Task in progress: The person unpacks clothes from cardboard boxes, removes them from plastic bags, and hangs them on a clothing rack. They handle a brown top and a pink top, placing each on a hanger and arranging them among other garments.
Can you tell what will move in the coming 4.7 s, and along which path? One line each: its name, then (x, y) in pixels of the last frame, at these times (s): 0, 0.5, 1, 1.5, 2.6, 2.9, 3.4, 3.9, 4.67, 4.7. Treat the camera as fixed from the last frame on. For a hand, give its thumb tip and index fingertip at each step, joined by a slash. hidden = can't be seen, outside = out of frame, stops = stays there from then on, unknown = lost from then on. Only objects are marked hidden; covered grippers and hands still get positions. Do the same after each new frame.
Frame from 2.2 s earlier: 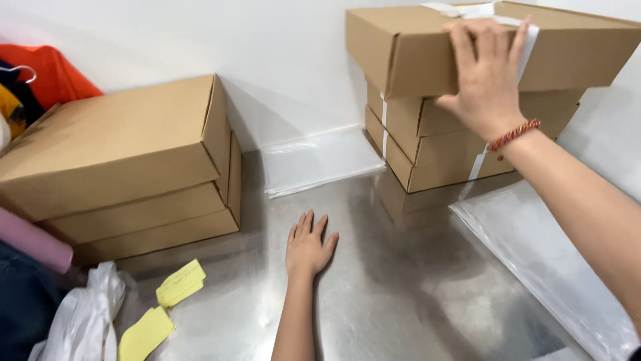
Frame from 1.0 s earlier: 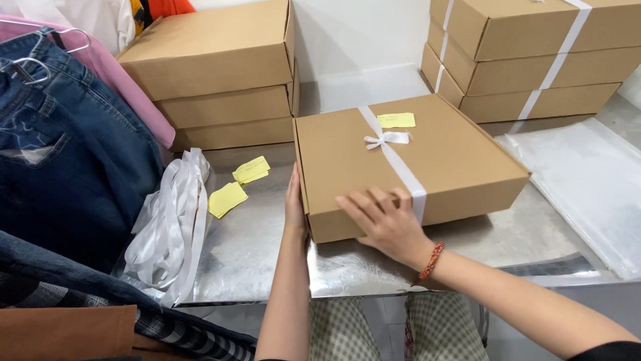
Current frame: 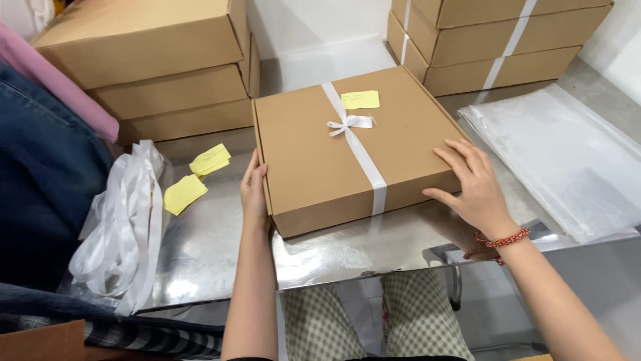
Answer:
white ribbon: (349, 126) (348, 126) (350, 123) (347, 116) (364, 120) (421, 150) (310, 102) stops
yellow paper note: (361, 99) (360, 99) (360, 99) (360, 99) (360, 99) (360, 99) (355, 92) (364, 77) (209, 146) (210, 148)
left hand: (268, 166)/(259, 149) (270, 170)/(260, 147) (338, 137)/(330, 132) (318, 118)/(314, 121) (352, 117)/(350, 125) (321, 112)/(315, 117) (325, 112)/(323, 118) (312, 103)/(311, 103) (178, 185)/(187, 179) (179, 184)/(188, 178)
right hand: (424, 192)/(435, 150) (382, 136)/(384, 120) (367, 124)/(371, 121) (387, 107)/(388, 110) (374, 123)/(371, 123) (420, 66)/(431, 95) (359, 90)/(366, 92) (373, 67)/(377, 66) (223, 143)/(227, 123) (223, 145)/(228, 125)

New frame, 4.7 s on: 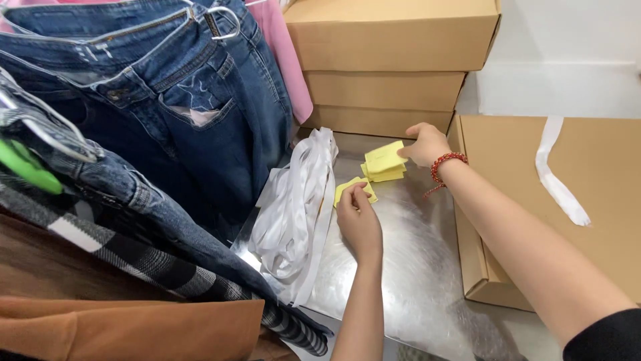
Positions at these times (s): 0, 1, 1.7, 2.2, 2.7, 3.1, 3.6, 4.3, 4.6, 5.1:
white ribbon: (550, 175) (550, 175) (550, 175) (550, 175) (550, 175) (550, 175) (550, 175) (550, 175) (550, 175) outside
left hand: (356, 190)/(365, 186) (389, 183)/(378, 174) (391, 218)/(376, 202) (382, 190)/(371, 180) (392, 178)/(379, 166) (367, 218)/(351, 205) (372, 207)/(361, 195) (515, 207)/(526, 187) (565, 201)/(553, 179) (610, 310)/(631, 252)
right hand: (395, 157)/(405, 135) (461, 136)/(460, 133) (464, 139)/(459, 134) (465, 138)/(460, 134) (464, 139)/(460, 134) (463, 139)/(459, 135) (463, 137)/(458, 133) (588, 153)/(578, 148) outside/(626, 217) outside

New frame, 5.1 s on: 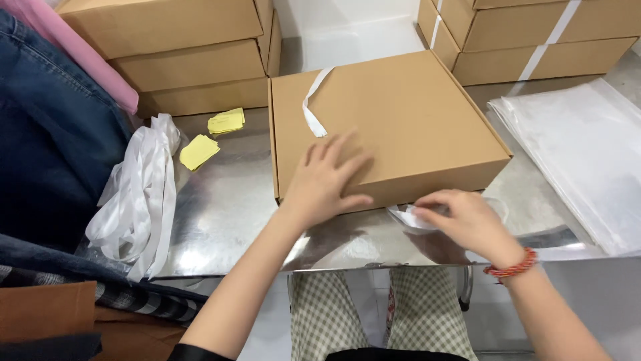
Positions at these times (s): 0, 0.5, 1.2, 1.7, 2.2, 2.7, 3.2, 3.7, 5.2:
white ribbon: (413, 216) (415, 219) (557, 223) (295, 131) (200, 262) (162, 224) (135, 287) (130, 350) outside
left hand: (367, 198)/(368, 153) (382, 190)/(415, 191) (527, 205)/(533, 226) outside/(57, 21) (58, 275)/(222, 188) outside (39, 353)/(89, 251) outside/(137, 311) outside/(118, 319)
right hand: (415, 211)/(416, 209) (426, 209)/(423, 211) (559, 167)/(540, 150) (483, 186)/(408, 224) (207, 224)/(176, 216) (199, 233)/(161, 284) (116, 287)/(119, 287) outside outside

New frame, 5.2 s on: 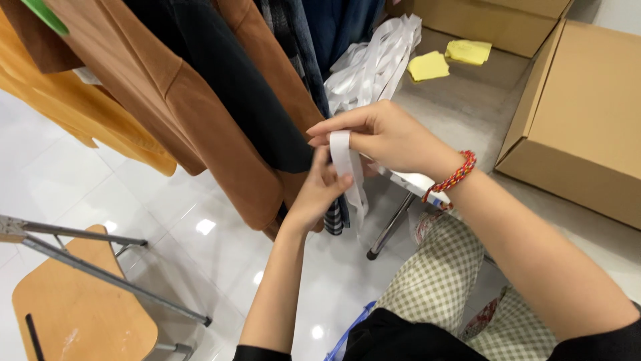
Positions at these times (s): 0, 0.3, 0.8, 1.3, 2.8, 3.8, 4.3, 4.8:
brown cardboard box: (581, 115) (581, 115) (581, 115) (581, 115) (581, 115) (581, 115) (599, 153) (622, 142)
white ribbon: (346, 165) (366, 155) (374, 135) (390, 132) (417, 12) (444, 9) stops
left hand: (362, 178)/(337, 137) (339, 182)/(377, 196) (395, 80)/(423, 80) (406, 67)/(430, 72) (385, 27)/(384, 22) (381, 16)/(383, 19) (517, 94)/(508, 87) (522, 102)/(517, 112)
right hand: (338, 139)/(311, 127) (392, 95)/(376, 84) (384, 194)/(381, 184) (352, 169)/(350, 157) (457, 26)/(452, 26) (613, 72)/(610, 65) outside outside

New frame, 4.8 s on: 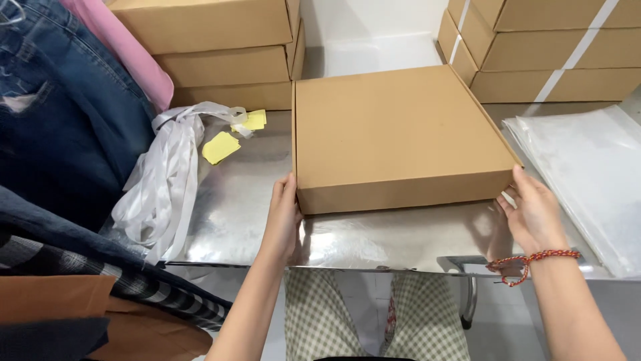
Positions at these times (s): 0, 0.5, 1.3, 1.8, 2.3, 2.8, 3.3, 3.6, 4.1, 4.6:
brown cardboard box: (401, 140) (396, 146) (406, 148) (398, 121) (375, 126) (369, 130) stops
clear plastic zip bag: hidden hidden (379, 162) (379, 162) (379, 162) (379, 162) (363, 168) (373, 151) (365, 104) (387, 123)
folded pink top: hidden hidden (374, 157) (374, 157) (374, 157) (374, 157) (363, 165) (362, 153) (352, 114) (355, 132)
left hand: (291, 174)/(300, 175) (290, 194)/(280, 189) (318, 174)/(314, 156) (272, 25)/outside outside (269, 87)/(261, 54) (304, 231)/(321, 172) (303, 194)/(306, 133) (298, 133)/(273, 68) (270, 87)/(247, 40)
right hand: (514, 167)/(507, 166) (510, 156)/(499, 163) (538, 143)/(499, 151) (497, 166)/(485, 139) (496, 182)/(482, 155) (477, 176)/(472, 148) (463, 198)/(421, 157) (464, 163)/(446, 129) (436, 129)/(455, 76) (490, 73)/(481, 55)

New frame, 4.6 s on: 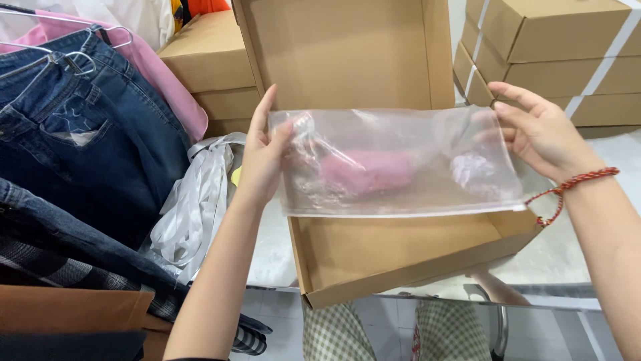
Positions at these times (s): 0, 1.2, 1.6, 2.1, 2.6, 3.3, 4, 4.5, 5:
clear plastic zip bag: (396, 162) (451, 84) (439, 91) (523, 129) (475, 205) outside (591, 316) (435, 243) (434, 252)
folded pink top: (367, 171) (496, 185) (557, 191) (503, 231) (437, 281) hidden (436, 223) (354, 219) (361, 201)
left hand: (292, 125)/(273, 86) outside/(614, 26) outside/(614, 32) (407, 54)/(374, 69) (303, 165)/(302, 127) (392, 212)/(377, 192) (380, 220)/(448, 163) (311, 111)/(340, 99) (328, 115)/(344, 111)
right hand: (498, 108)/(489, 90) (627, 40)/(603, 50) (622, 49)/(602, 59) outside outside (464, 207)/(480, 195) (373, 223)/(365, 228) (380, 225)/(363, 198) (369, 193)/(366, 165)

